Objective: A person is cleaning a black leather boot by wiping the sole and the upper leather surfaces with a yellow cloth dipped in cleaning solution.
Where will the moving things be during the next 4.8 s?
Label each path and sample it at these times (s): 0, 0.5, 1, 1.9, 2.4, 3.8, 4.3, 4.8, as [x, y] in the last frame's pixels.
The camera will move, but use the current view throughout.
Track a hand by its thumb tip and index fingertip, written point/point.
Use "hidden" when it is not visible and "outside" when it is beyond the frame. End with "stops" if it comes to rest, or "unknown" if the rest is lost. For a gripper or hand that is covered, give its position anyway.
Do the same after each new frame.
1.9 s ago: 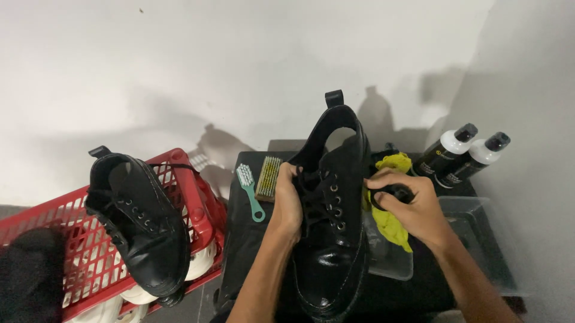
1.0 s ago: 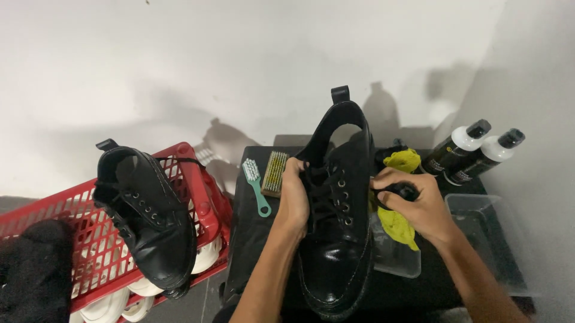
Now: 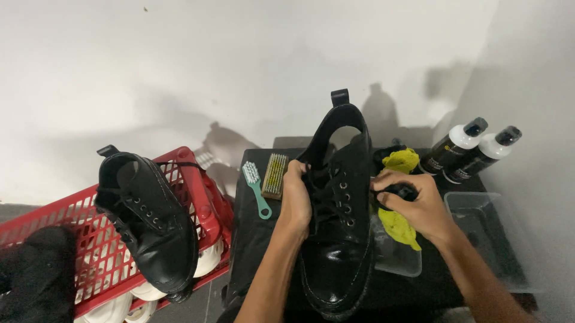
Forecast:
black leather boot: [338, 206] [330, 202] [335, 195] [337, 199] [329, 191] [335, 198] [333, 195] [342, 191]
yellow and gray cloth: [396, 214] [397, 230] [415, 237] [407, 150] [378, 175] [377, 191] [369, 201] [379, 206]
left hand: [303, 164]/[319, 174] [301, 148]/[315, 157] [296, 156]/[306, 165] [304, 161]/[313, 173] [287, 164]/[288, 175] [323, 165]/[316, 154] [317, 166]/[310, 148] [334, 156]/[324, 142]
right hand: [376, 190]/[370, 185] [375, 215]/[364, 215] [403, 220]/[381, 220] [437, 128]/[417, 117] [351, 204]/[365, 150] [356, 189]/[361, 172] [344, 192]/[359, 170] [363, 181]/[370, 181]

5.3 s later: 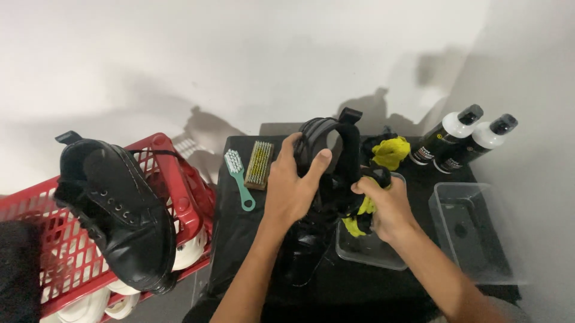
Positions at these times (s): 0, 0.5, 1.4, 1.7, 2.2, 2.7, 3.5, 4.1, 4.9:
black leather boot: [328, 193] [297, 205] [292, 201] [295, 200] [295, 199] [293, 198] [291, 197] [287, 197] [275, 194]
yellow and gray cloth: [365, 206] [359, 201] [339, 250] [335, 225] [336, 227] [343, 216] [335, 223] [325, 230] [321, 243]
left hand: [333, 150]/[300, 132] [283, 161]/[282, 144] [277, 154]/[273, 156] [282, 154]/[284, 156] [284, 153]/[291, 146] [275, 153]/[286, 136] [275, 153]/[285, 145] [270, 153]/[277, 147] [248, 155]/[261, 151]
right hand: [350, 185]/[353, 185] [345, 180]/[342, 175] [307, 240]/[303, 229] [318, 219]/[315, 194] [317, 209]/[314, 199] [322, 200]/[320, 190] [314, 211]/[321, 208] [301, 216]/[310, 215] [308, 232]/[314, 228]

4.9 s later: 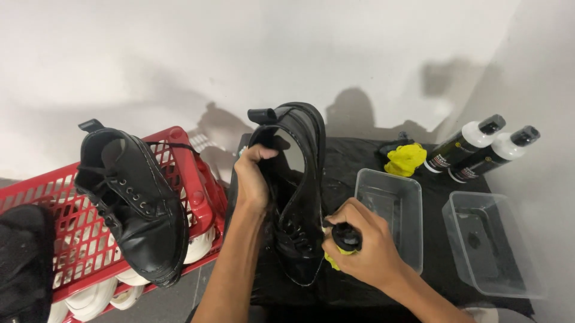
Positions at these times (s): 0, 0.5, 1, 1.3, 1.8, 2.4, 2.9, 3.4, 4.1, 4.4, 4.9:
black leather boot: [295, 192] [281, 181] [300, 186] [282, 192] [284, 184] [297, 185] [286, 187] [297, 187] [298, 186] [303, 189] [305, 189]
yellow and gray cloth: [341, 243] [338, 246] [359, 176] [329, 224] [367, 194] [356, 168] [337, 222] [347, 194] [369, 207] [343, 186] [352, 222]
left hand: [271, 152]/[283, 148] [247, 145]/[262, 136] [282, 148]/[288, 146] [262, 144]/[266, 144] [260, 139]/[266, 139] [274, 140]/[280, 142] [257, 145]/[258, 146] [268, 147]/[274, 146] [277, 141]/[284, 143] [283, 144]/[289, 146] [278, 150]/[279, 150]
right hand: [327, 232]/[334, 228] [324, 237]/[334, 236] [371, 173]/[379, 144] [311, 223]/[314, 201] [351, 184]/[358, 168] [384, 167]/[354, 167] [342, 219]/[343, 218] [343, 192]/[346, 190] [389, 191]/[378, 186] [326, 204]/[336, 178] [337, 221]/[340, 205]

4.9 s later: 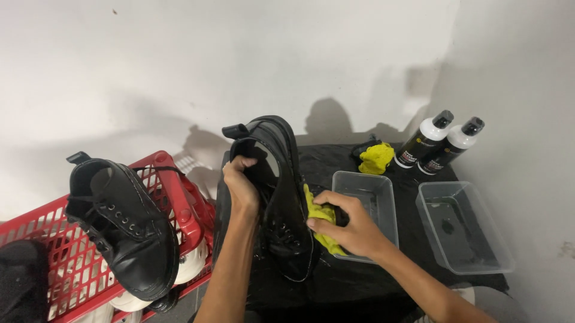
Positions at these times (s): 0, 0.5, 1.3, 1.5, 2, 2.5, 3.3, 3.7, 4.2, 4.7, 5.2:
black leather boot: [281, 196] [294, 187] [285, 180] [291, 172] [289, 172] [288, 173] [291, 173] [290, 175] [303, 177] [294, 190] [303, 209]
yellow and gray cloth: [323, 220] [347, 221] [333, 204] [338, 205] [337, 209] [336, 210] [337, 206] [339, 207] [346, 223] [348, 203] [329, 179]
left hand: [251, 162]/[254, 162] [278, 159]/[276, 143] [272, 157]/[241, 130] [275, 156]/[240, 131] [274, 155]/[239, 131] [274, 155]/[240, 131] [276, 156]/[237, 131] [275, 158]/[237, 133] [294, 153]/[261, 125] [264, 173]/[283, 165] [302, 179]/[281, 154]
right hand: [310, 220]/[312, 205] [334, 204]/[324, 190] [331, 184]/[329, 182] [344, 160]/[320, 167] [344, 179]/[323, 173] [330, 187]/[318, 179] [324, 181]/[316, 180] [322, 184]/[318, 181] [322, 194]/[321, 186] [327, 167]/[334, 179] [313, 167]/[309, 149]

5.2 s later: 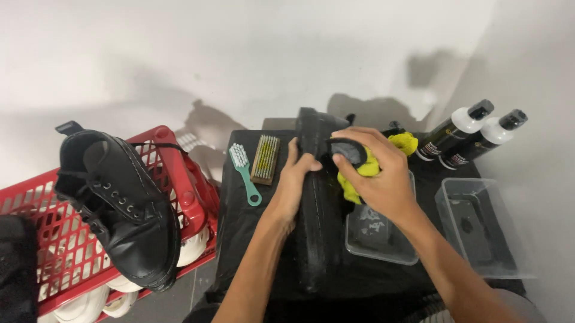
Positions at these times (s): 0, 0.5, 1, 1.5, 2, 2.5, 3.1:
black leather boot: [321, 199] [321, 189] [345, 195] [345, 198] [330, 198] [338, 205] [303, 172]
yellow and gray cloth: [356, 168] [362, 198] [414, 121] [394, 134] [379, 161] [383, 140] [386, 214]
left hand: [326, 166]/[297, 136] [328, 162]/[308, 129] [352, 170]/[335, 131] [359, 177]/[337, 128] [350, 175]/[323, 127] [359, 184]/[338, 142] [301, 141]/[271, 121]
right hand: [337, 154]/[335, 132] [343, 184]/[348, 176] [430, 89]/[435, 70] [375, 132]/[379, 98] [366, 157]/[347, 130] [374, 129]/[365, 114] [375, 200]/[346, 189]

